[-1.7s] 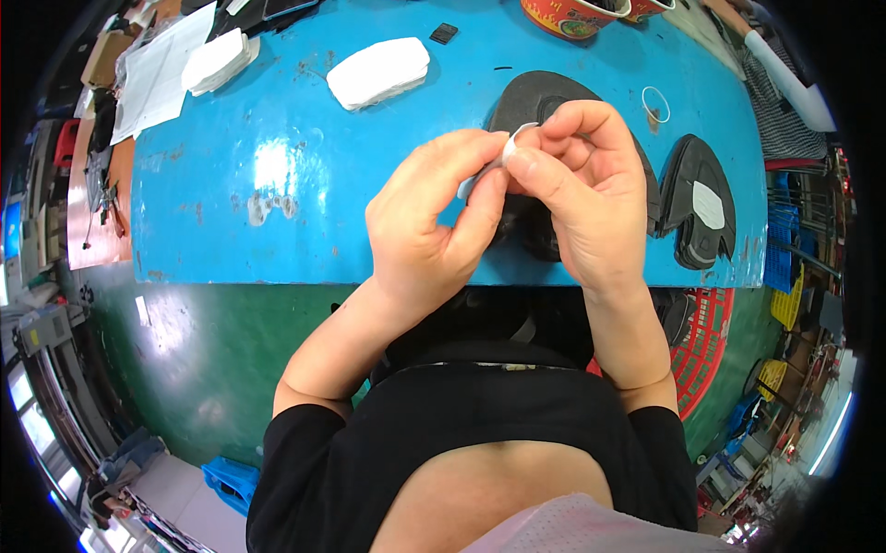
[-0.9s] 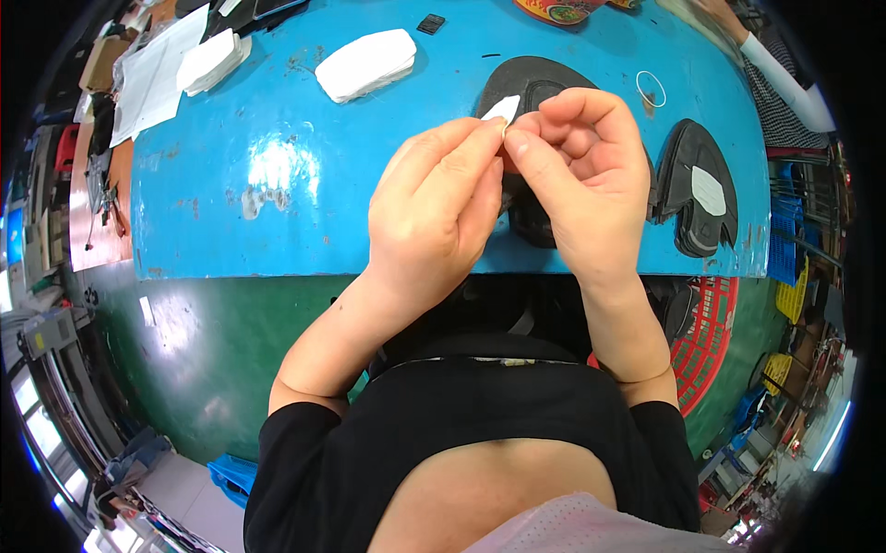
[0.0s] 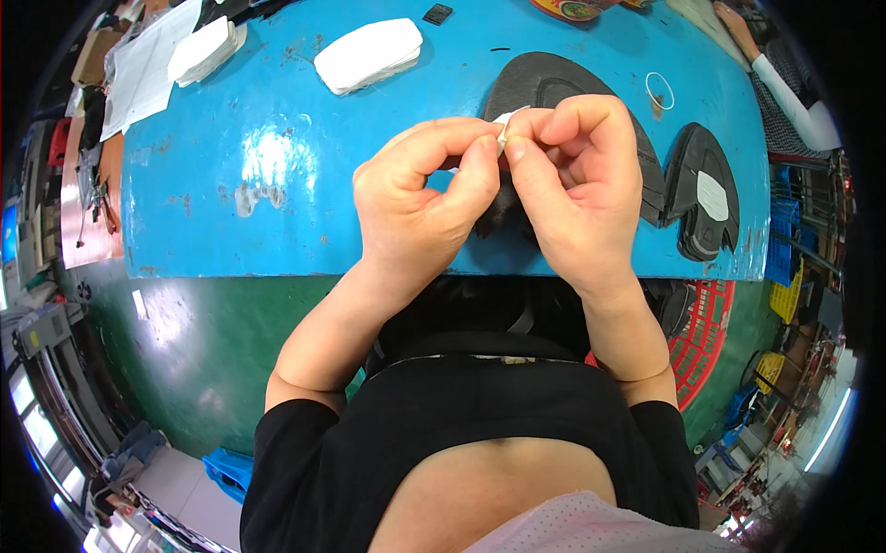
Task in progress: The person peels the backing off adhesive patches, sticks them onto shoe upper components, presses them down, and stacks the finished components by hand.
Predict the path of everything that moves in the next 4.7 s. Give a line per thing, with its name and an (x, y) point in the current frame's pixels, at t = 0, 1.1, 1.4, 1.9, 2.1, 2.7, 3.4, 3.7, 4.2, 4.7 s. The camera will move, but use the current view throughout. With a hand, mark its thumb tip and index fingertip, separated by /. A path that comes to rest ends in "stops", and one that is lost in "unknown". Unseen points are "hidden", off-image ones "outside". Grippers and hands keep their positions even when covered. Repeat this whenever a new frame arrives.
white adhesive patch: (505, 129) (506, 142) (524, 149) (562, 98) (613, 123) (584, 160) (590, 206) (606, 175) (593, 182) (574, 239)
white adhesive patch: (503, 129) (496, 143) (510, 149) (406, 103) (365, 99) (357, 122) stops
left hand: (487, 148)/(491, 135) (480, 131)/(492, 132) (491, 140)/(497, 137) (326, 91)/(343, 91) (310, 101)/(302, 91) (531, 127)/(581, 140) (535, 211)/(539, 174) (608, 163)/(599, 132) (588, 160)/(577, 125) (519, 237)/(536, 178)
right hand: (515, 141)/(546, 128) (537, 145)/(572, 133) (537, 151)/(547, 139) (659, 127)/(640, 121) (687, 139)/(668, 132) (552, 223)/(574, 188) (628, 191)/(626, 182) (693, 135)/(666, 101) (644, 183)/(666, 118) (597, 235)/(612, 231)

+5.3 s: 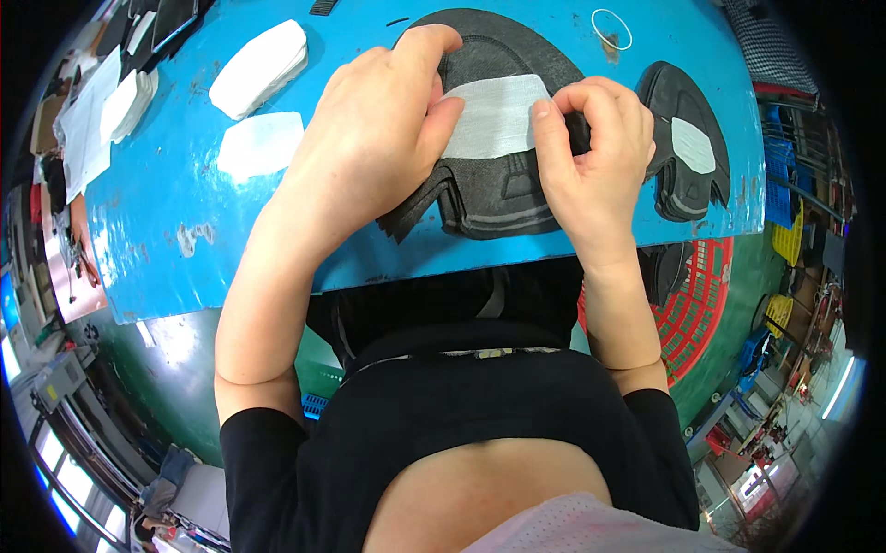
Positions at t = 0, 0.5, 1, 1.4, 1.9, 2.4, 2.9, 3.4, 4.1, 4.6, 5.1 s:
white adhesive patch: (494, 116) (489, 117) (496, 114) (509, 113) (701, 149) (693, 156) stops
white adhesive patch: (260, 144) (260, 144) (260, 144) (260, 144) (260, 144) (289, 134) (387, 208) (383, 228) (385, 200) (411, 161) (415, 178)
dark gray shoe upper: (494, 122) (494, 122) (494, 122) (515, 111) (699, 148) (686, 157) stops
left hand: (449, 103)/(456, 48) (472, 248)/(466, 110) (475, 270)/(473, 133) (541, 217)/(542, 91) (313, 187)/(263, 121) (289, 153)/(282, 128) (351, 196)/(370, 162) (369, 197)/(367, 173) (413, 219)/(388, 172) (403, 195)/(398, 162) (395, 166)/(410, 151)
right hand: (545, 110)/(559, 107) (485, 185)/(515, 85) (570, 119)/(604, 66) (556, 106)/(578, 88) (729, 139)/(733, 132) (731, 156)/(749, 149) (438, 203)/(452, 141) (435, 170)/(450, 127) (417, 185)/(449, 137) (437, 188)/(464, 141) (456, 169)/(500, 130)

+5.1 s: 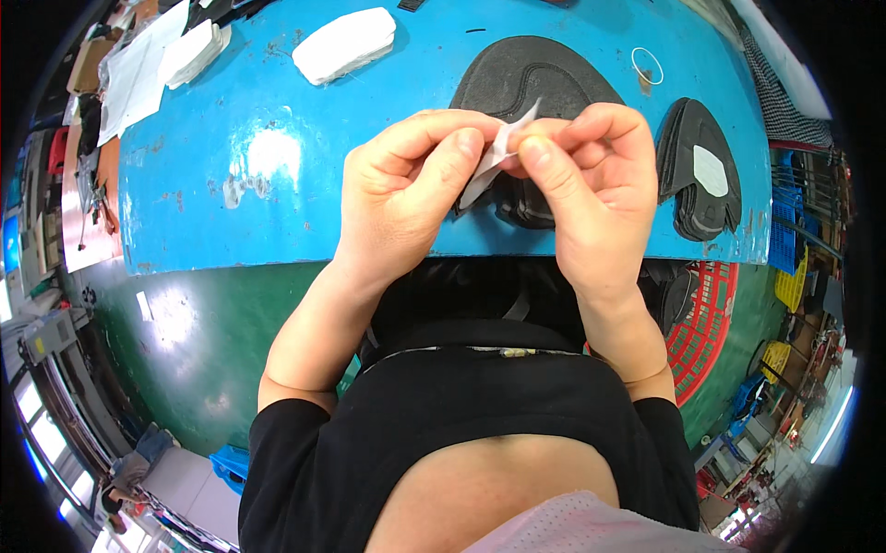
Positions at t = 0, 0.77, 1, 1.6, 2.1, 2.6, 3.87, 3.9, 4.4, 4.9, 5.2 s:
white adhesive patch: (496, 152) (507, 148) (489, 164) (488, 161) (484, 157) (490, 166) (469, 127) (469, 128) (450, 151) (464, 153) (452, 172)
clear backing film: hidden hidden hidden hidden hidden hidden hidden hidden (484, 150) (495, 157) (476, 182)
left hand: (478, 140)/(491, 131) (493, 161)/(489, 139) (474, 154)/(473, 136) (453, 152)/(453, 129) (431, 132)/(430, 101) (458, 148)/(465, 138) (461, 165)/(457, 156) (461, 166)/(457, 157) (393, 136)/(406, 129) (446, 191)/(422, 75) (419, 122)/(420, 116)
right hand: (533, 148)/(568, 124) (530, 164)/(569, 140) (525, 162)/(566, 137) (559, 115)/(516, 90) (526, 140)/(518, 119) (520, 136)/(531, 105) (487, 153)/(511, 122) (488, 152)/(511, 121) (490, 161)/(522, 123) (503, 165)/(526, 115) (488, 183)/(508, 131)

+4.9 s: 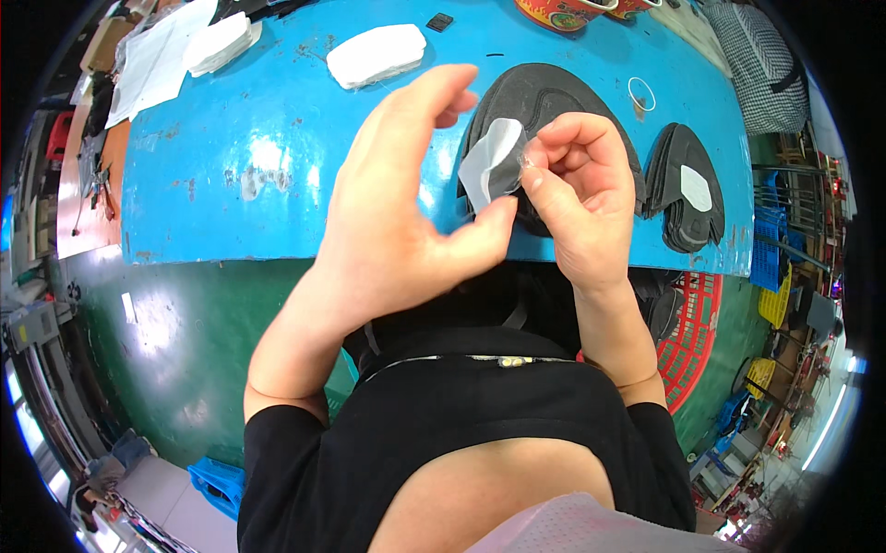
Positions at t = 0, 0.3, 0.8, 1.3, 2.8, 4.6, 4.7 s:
white adhesive patch: (490, 162) (479, 178) (452, 144) (393, 120) (573, 157) (561, 147) (562, 150)
dark gray shoe upper: (543, 108) (543, 108) (543, 108) (543, 108) (543, 108) (543, 108) (591, 158)
clear backing film: (521, 166) (503, 186) (513, 153) (618, 140) hidden hidden hidden
left hand: (481, 190)/(474, 87) (457, 130)/(457, 125) (426, 115)/(433, 108) (302, 93)/(340, 70) (536, 141)/(541, 130) (504, 239)/(506, 135) (481, 240)/(468, 147)
right hand: (527, 173)/(549, 132) (512, 188)/(533, 144) (597, 134)/(558, 101) (675, 124)/(684, 117) (607, 166)/(613, 172) (619, 161)/(636, 145) (613, 162)/(628, 155)

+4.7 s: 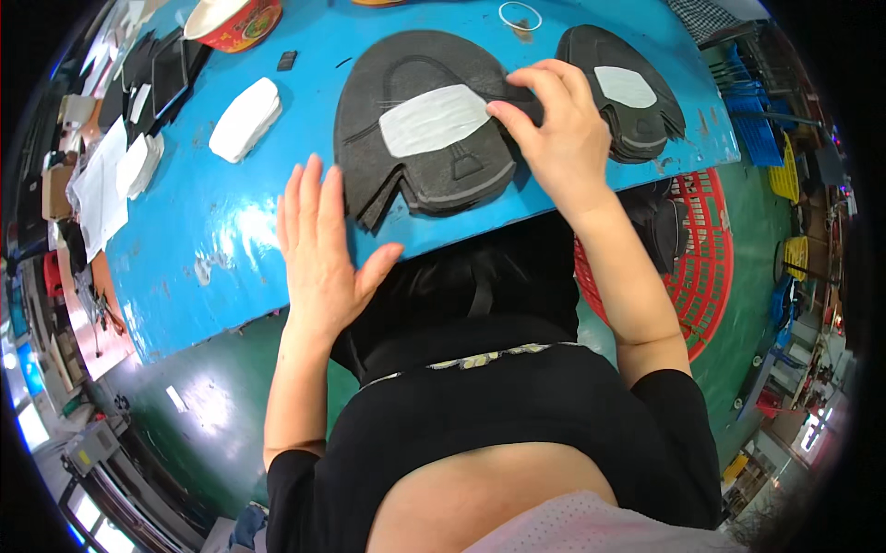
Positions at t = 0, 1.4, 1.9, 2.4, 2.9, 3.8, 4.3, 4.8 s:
white adhesive patch: (433, 120) hidden hidden (627, 89) stops
dark gray shoe upper: (431, 122) hidden hidden (623, 89) stops
white adhesive patch: hidden (266, 100) (264, 102) (242, 44) (382, 105) (422, 119) (404, 142) (393, 135)
white adhesive patch: hidden hidden hidden (238, 46) (374, 107) (417, 121) (397, 144) (386, 137)
left hand: (400, 243)/(338, 168) (256, 125)/(254, 121) (262, 119)/(254, 124) (280, 119)/(212, 89) (413, 185)/(366, 121) (407, 178)/(406, 145) (396, 196)/(392, 173) (387, 193)/(381, 169)
right hand: (505, 101)/(519, 87) outside (265, 76)/(246, 75) (264, 19)/(268, 18) (375, 121)/(409, 85) (420, 161)/(439, 116) (403, 170)/(424, 136) (394, 173)/(406, 136)

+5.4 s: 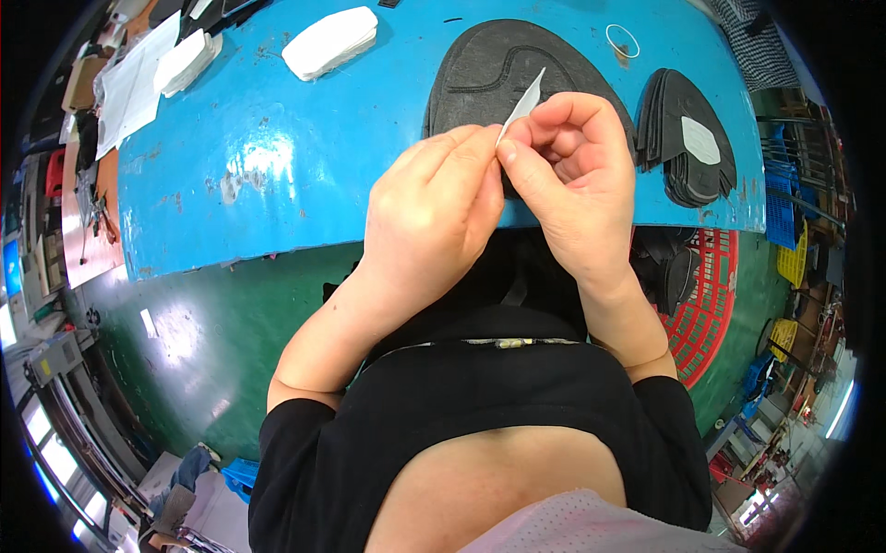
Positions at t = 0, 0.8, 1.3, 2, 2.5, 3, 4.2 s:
white adhesive patch: (521, 108) (535, 119) (497, 116) (487, 119) (511, 125) (524, 130) (497, 81)
white adhesive patch: (521, 108) (537, 123) (483, 120) (473, 122) (504, 127) (524, 132) (479, 26)
left hand: (487, 159)/(498, 134) (507, 173)/(512, 150) (492, 164)/(492, 157) (478, 161)/(478, 155) (515, 155)/(520, 162) (533, 153)/(535, 162) (447, 98)/(451, 93)
right hand: (509, 147)/(535, 115) (529, 164)/(552, 139) (510, 158)/(526, 128) (499, 151)/(526, 111) (531, 155)/(554, 115) (549, 158)/(571, 125) (545, 46)/(532, 49)

